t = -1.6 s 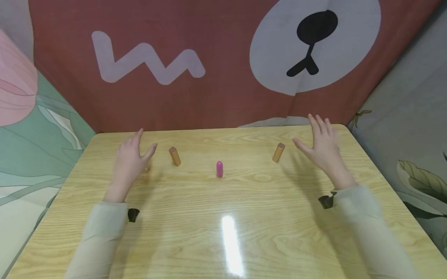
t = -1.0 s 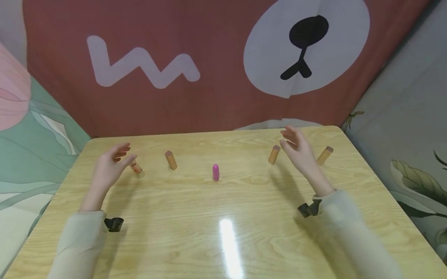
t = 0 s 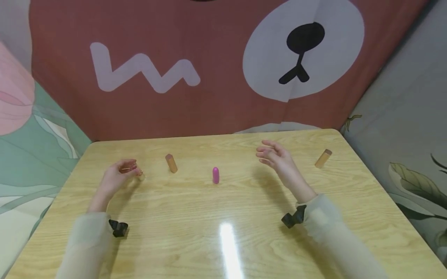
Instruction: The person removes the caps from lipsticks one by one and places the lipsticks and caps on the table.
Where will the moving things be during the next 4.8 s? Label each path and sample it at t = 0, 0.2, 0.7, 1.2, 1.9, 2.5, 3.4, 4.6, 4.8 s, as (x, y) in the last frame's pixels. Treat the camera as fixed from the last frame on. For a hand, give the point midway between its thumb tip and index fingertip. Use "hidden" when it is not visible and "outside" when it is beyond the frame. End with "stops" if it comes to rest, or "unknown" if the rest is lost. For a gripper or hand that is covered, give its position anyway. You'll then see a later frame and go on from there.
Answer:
gold lipstick: (141, 174) (142, 176) (143, 171) (160, 157) (192, 156) (204, 155) (209, 148) (212, 149) (213, 149)
translucent peach lipstick cap: (137, 170) (137, 171) (138, 165) (150, 148) (184, 146) (199, 144) (201, 141) (203, 142) (198, 139)
left hand: (139, 164) (139, 166) (136, 159) (151, 145) (184, 141) (198, 139) (201, 138) (204, 139) (199, 136)
right hand: (265, 146) (263, 147) (260, 150) (246, 145) (207, 149) (205, 151) (209, 148) (215, 149) (218, 150)

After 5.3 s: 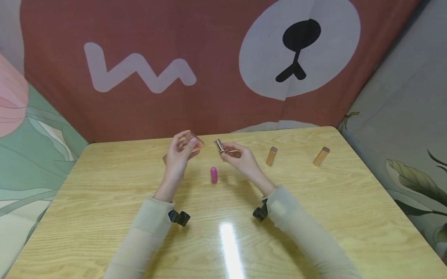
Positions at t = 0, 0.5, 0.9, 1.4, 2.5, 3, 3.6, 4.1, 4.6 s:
gold lipstick: (221, 147) (229, 145) (232, 145) (243, 145) (276, 144) (284, 144) (291, 144) (293, 146) (294, 148)
translucent peach lipstick cap: (196, 140) (189, 145) (176, 150) (164, 149) (146, 164) (146, 171) (149, 174) stops
left hand: (194, 136) (191, 138) (178, 142) (166, 142) (148, 157) (146, 164) (150, 169) (150, 170) (143, 161)
right hand: (224, 151) (231, 145) (235, 140) (245, 141) (278, 140) (286, 141) (293, 139) (295, 141) (297, 144)

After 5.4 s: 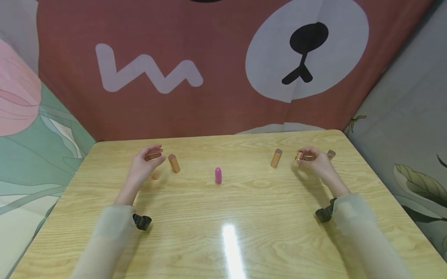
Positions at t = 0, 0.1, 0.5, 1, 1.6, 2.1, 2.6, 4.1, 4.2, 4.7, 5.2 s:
bronze lipstick: (175, 167) (175, 167) (175, 167) (175, 167) (176, 167) (181, 164) (191, 157) (220, 156) (221, 156) (222, 157) (222, 152)
bronze lipstick cap: (172, 159) (172, 159) (172, 159) (173, 159) (172, 160) (173, 156) (182, 149) (213, 147) (213, 147) (214, 149) (211, 144)
left hand: (163, 150) (166, 151) (171, 153) (174, 157) (175, 157) (173, 151) (180, 145) (211, 142) (212, 142) (214, 143) (210, 141)
right hand: (300, 156) (300, 157) (300, 160) (299, 162) (302, 157) (305, 141) (272, 136) (220, 152) (221, 153) (222, 154) (226, 155)

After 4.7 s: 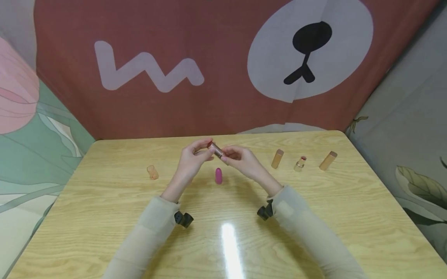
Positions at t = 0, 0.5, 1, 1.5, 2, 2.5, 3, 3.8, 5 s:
bronze lipstick: (223, 157) (223, 153) (228, 152) (230, 152) (233, 152) (239, 151) (245, 153) (252, 156) (259, 165)
bronze lipstick cap: (215, 149) (212, 144) (209, 144) (203, 147) (198, 151) (193, 157) (190, 161) (186, 167) (183, 170)
left hand: (215, 144) (210, 141) (208, 141) (202, 143) (198, 148) (194, 152) (192, 158) (189, 164) (187, 167)
right hand: (223, 155) (227, 155) (231, 155) (233, 155) (235, 153) (241, 151) (246, 152) (252, 158) (262, 166)

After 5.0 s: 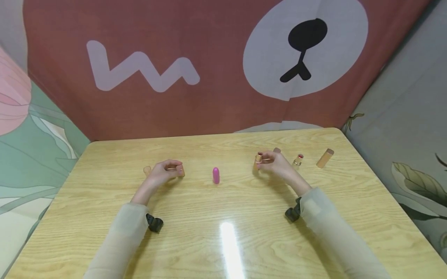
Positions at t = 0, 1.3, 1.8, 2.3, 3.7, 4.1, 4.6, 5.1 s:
pink lipstick: (216, 179) (216, 179) (216, 179) (216, 179) (216, 180) (217, 176) (219, 169) (221, 164)
pink lipstick cap: (216, 171) (216, 171) (216, 171) (216, 171) (216, 172) (213, 167) (211, 159) (212, 156)
left hand: (184, 167) (182, 164) (187, 155) (204, 163) (220, 173) (216, 167) (215, 157) (215, 155)
right hand: (259, 164) (258, 166) (257, 165) (257, 165) (260, 152) (246, 154) (227, 165) (222, 163)

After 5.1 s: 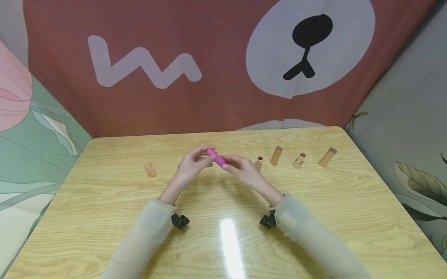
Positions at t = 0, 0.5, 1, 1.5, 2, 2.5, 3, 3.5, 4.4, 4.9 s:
pink lipstick: (222, 163) (223, 162) (223, 163) (224, 162) (224, 161) (224, 159) (223, 160) (223, 163) (231, 159) (236, 156)
pink lipstick cap: (213, 154) (213, 154) (216, 154) (217, 153) (217, 152) (217, 151) (209, 146) (204, 147) (204, 158) (200, 160)
left hand: (217, 153) (217, 152) (221, 152) (222, 151) (221, 151) (221, 150) (214, 144) (207, 143) (209, 155) (204, 158)
right hand: (223, 162) (223, 161) (223, 163) (225, 163) (225, 163) (224, 161) (224, 164) (224, 165) (233, 158) (237, 155)

